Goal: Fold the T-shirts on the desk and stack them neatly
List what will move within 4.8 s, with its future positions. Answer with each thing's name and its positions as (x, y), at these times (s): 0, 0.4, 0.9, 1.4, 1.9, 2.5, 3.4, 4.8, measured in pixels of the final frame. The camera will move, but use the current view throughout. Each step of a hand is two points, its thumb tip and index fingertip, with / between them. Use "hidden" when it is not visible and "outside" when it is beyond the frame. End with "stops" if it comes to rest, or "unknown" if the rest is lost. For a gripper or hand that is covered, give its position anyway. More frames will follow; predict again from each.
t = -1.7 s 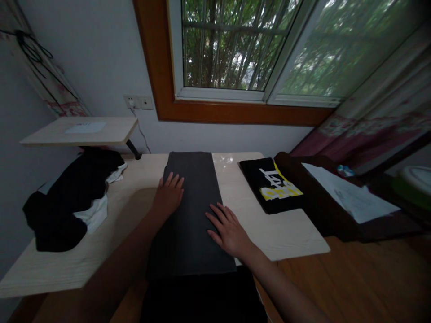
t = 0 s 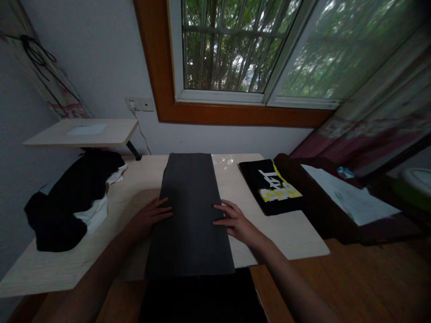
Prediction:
dark grey T-shirt: (191, 211) (191, 212) (191, 192) (191, 194) (191, 211) (191, 213) (191, 217) (192, 223)
left hand: (161, 220)/(173, 215) (157, 233)/(169, 226) (155, 206)/(158, 197) (164, 217)/(154, 197) (159, 248)/(159, 214) (158, 221)/(175, 204) (166, 227)/(161, 199) (161, 198)/(152, 188)
right hand: (223, 226)/(214, 224) (223, 233)/(217, 231) (229, 194)/(227, 192) (222, 210)/(225, 194) (228, 244)/(223, 208) (217, 205)/(218, 204) (221, 228)/(220, 201) (221, 201)/(221, 191)

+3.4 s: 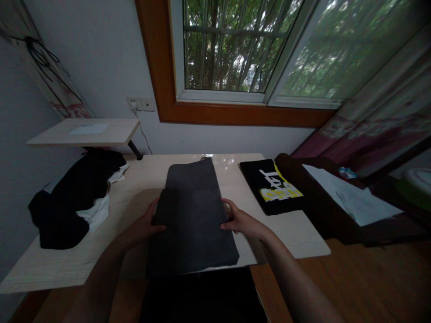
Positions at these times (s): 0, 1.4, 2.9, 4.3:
left hand: (168, 226)/(162, 198) (162, 197)/(154, 187) (163, 199)/(156, 188) (169, 209)/(165, 191)
right hand: (222, 227)/(221, 201) (222, 201)/(222, 190) (223, 200)/(220, 192) (222, 202)/(219, 189)

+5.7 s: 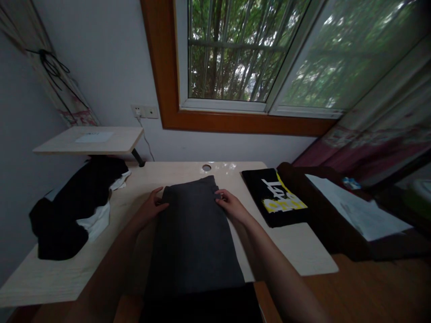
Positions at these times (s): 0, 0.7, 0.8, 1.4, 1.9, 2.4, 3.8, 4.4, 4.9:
dark grey T-shirt: (193, 233) (192, 225) (192, 225) (191, 221) (192, 223) (192, 226) stops
left hand: (170, 204)/(162, 189) (168, 195)/(162, 184) (167, 192)/(162, 181) (167, 208)/(158, 195) (158, 262)/(166, 231) (151, 280)/(164, 244) (176, 238)/(174, 219) (189, 203)/(187, 191) (177, 199)/(172, 188)
right hand: (216, 201)/(214, 196) (214, 191)/(213, 183) (216, 188)/(214, 179) (218, 196)/(218, 187) (235, 254)/(226, 244) (241, 261)/(237, 250) (218, 235)/(218, 216) (193, 197)/(194, 185) (208, 190)/(211, 179)

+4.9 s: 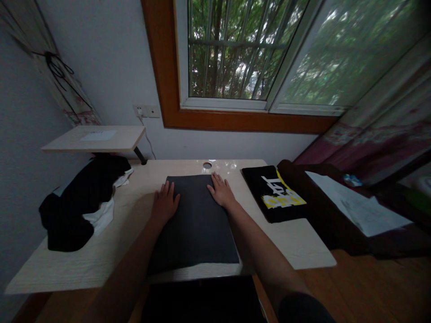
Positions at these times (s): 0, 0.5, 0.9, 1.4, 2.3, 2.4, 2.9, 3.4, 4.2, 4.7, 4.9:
dark grey T-shirt: (193, 222) (193, 222) (192, 221) (192, 199) (191, 193) stops
left hand: (178, 195)/(173, 184) (168, 207)/(161, 193) (168, 216)/(158, 196) (169, 195)/(162, 180) (181, 210)/(180, 197) (179, 211)/(178, 198) (172, 215)/(174, 202) (166, 211)/(166, 200) (161, 211)/(159, 198) (163, 212)/(165, 203) (171, 217)/(171, 209)
right hand: (208, 186)/(211, 176) (219, 198)/(219, 187) (222, 210)/(222, 197) (217, 189)/(217, 180) (200, 210)/(201, 195) (202, 210)/(204, 195) (215, 211)/(215, 198) (222, 210)/(217, 201) (228, 214)/(215, 205) (226, 213)/(217, 210) (217, 218)/(214, 214)

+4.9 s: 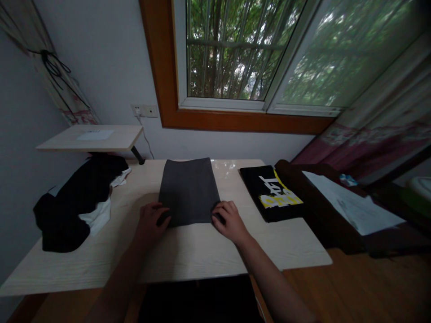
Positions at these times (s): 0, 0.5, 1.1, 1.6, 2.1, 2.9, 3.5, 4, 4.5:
dark grey T-shirt: (189, 193) (189, 193) (190, 200) (190, 204) (190, 204) (190, 204) (190, 205) (191, 206) (192, 224)
left hand: (168, 217)/(168, 209) (164, 224)/(172, 217) (160, 234)/(165, 232) (160, 220)/(167, 217) (161, 212)/(166, 204) (163, 210)/(161, 199) stops
right hand: (215, 217)/(212, 213) (221, 219)/(215, 216) (225, 223)/(220, 226) (227, 216)/(221, 219) (220, 211)/(216, 208) (221, 209)/(216, 203) (220, 208)/(219, 199) (221, 210)/(219, 200) (227, 229)/(224, 213)

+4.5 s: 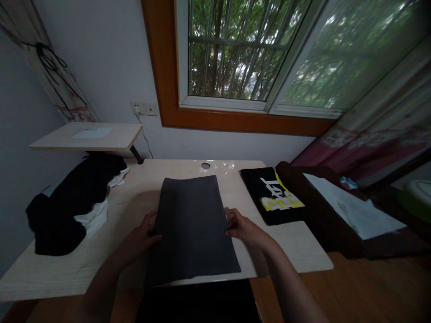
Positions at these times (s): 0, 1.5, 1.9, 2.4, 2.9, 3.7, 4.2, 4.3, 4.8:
dark grey T-shirt: (192, 227) (186, 157) (186, 212) (187, 216) (189, 216) (188, 216) (189, 213) stops
right hand: (227, 232)/(225, 215) (225, 176)/(223, 172) (223, 228)/(218, 220) (211, 206)/(217, 189) (216, 204)/(218, 192) (214, 200)/(218, 197) (215, 193)/(215, 192) (215, 194)/(215, 192) (214, 191)/(217, 187)

